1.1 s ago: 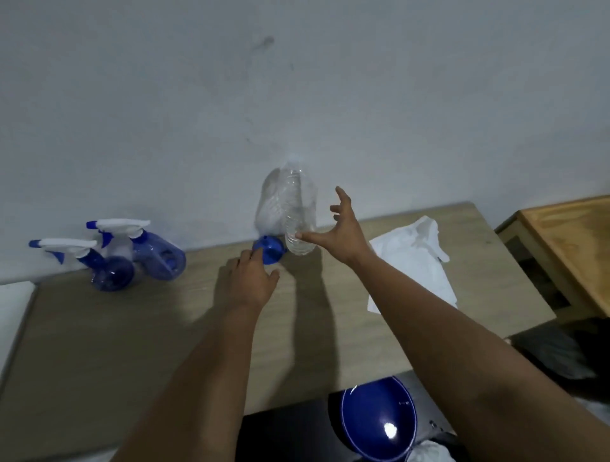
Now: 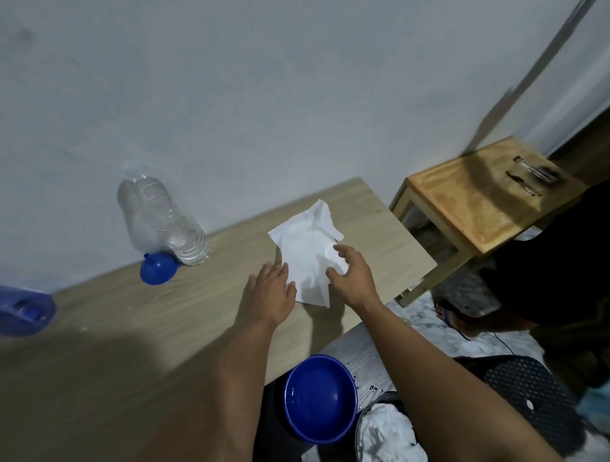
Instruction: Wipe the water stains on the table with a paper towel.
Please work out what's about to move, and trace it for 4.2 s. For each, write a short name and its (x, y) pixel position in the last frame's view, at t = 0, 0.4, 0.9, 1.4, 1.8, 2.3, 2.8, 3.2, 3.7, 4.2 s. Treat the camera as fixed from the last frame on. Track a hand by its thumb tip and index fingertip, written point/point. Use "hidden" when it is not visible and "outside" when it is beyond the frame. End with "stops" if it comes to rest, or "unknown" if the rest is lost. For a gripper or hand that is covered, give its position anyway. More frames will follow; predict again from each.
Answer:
white paper towel sheet: (313, 269) (302, 252) (178, 276) (32, 362) outside outside outside outside outside outside
left hand: (292, 280)/(284, 263) (283, 224)/(290, 213) (148, 248)/(156, 242) (9, 323)/(20, 304) outside outside outside outside outside outside
right hand: (328, 268)/(335, 248) (311, 230)/(313, 246) (204, 238)/(206, 240) (47, 306)/(77, 304) outside outside outside outside outside outside/(5, 371)

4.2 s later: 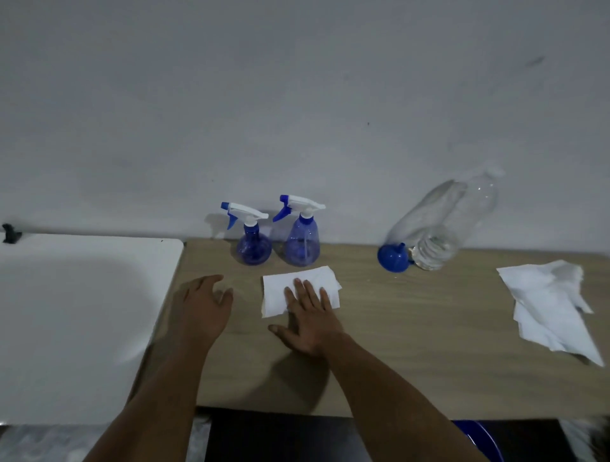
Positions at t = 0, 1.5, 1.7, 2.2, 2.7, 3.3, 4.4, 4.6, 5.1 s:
white paper towel sheet: (300, 290) (453, 340) (362, 321) (180, 335) (247, 398) (467, 376) (434, 405) (363, 400) (221, 423)
left hand: (228, 291)/(221, 279) (257, 319)/(247, 304) (214, 334)/(205, 316) (101, 376)/(89, 359) (195, 368)/(186, 351) (361, 336)/(351, 317) (275, 341)/(266, 322) (244, 347)/(235, 327) (213, 350)/(205, 335)
right hand: (273, 326)/(288, 286) (405, 346)/(442, 335) (318, 337)/(355, 316) (139, 390)/(173, 335) outside/(244, 398) (435, 425)/(456, 368) (363, 447)/(420, 397) (297, 461)/(350, 398) (236, 418)/(222, 425)

